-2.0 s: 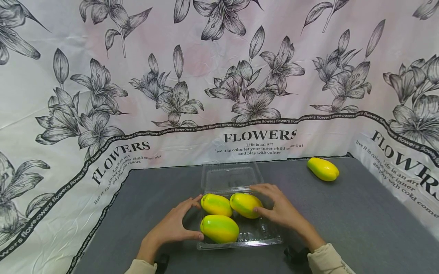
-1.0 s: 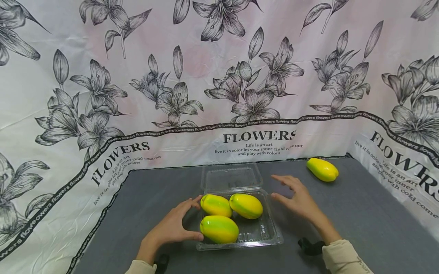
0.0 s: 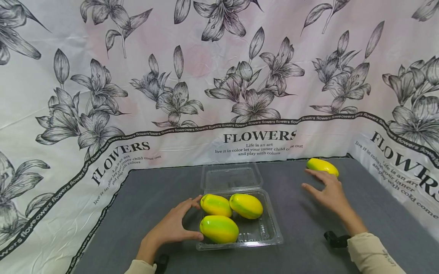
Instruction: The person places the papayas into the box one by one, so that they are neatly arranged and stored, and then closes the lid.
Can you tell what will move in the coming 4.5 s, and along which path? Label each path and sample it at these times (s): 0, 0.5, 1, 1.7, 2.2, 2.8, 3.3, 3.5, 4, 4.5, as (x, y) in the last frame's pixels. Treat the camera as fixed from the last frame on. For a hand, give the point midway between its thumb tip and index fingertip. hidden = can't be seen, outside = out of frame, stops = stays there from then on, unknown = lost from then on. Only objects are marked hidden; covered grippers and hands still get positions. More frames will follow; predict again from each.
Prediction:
yellow-green papaya: (322, 167) (322, 167) (322, 168) (322, 169) (320, 169) (317, 169) (300, 171) (290, 174) (267, 193) (254, 220)
right hand: (307, 177) (318, 169) (322, 165) (323, 160) (321, 163) (319, 164) (301, 167) (292, 171) (271, 190) (258, 217)

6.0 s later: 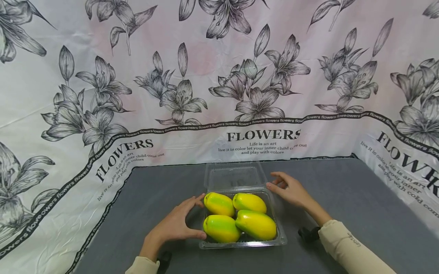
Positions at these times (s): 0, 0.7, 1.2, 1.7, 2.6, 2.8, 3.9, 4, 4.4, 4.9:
right hand: (272, 179) (262, 171) (262, 167) (264, 161) (274, 179) (276, 185) (277, 204) (277, 204) (278, 203) (280, 201)

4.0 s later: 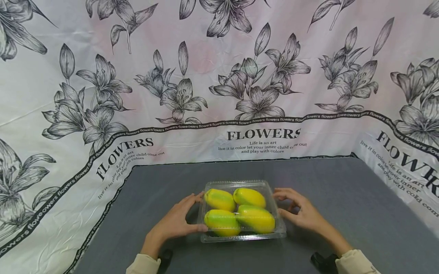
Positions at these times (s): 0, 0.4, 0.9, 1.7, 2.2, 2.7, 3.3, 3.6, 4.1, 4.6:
left hand: (210, 213) (205, 205) (208, 209) (210, 212) (210, 214) (211, 211) (208, 206) (211, 216) (210, 225) (210, 228)
right hand: (277, 203) (278, 202) (280, 199) (279, 209) (280, 210) (281, 209) (280, 215) (281, 223) stops

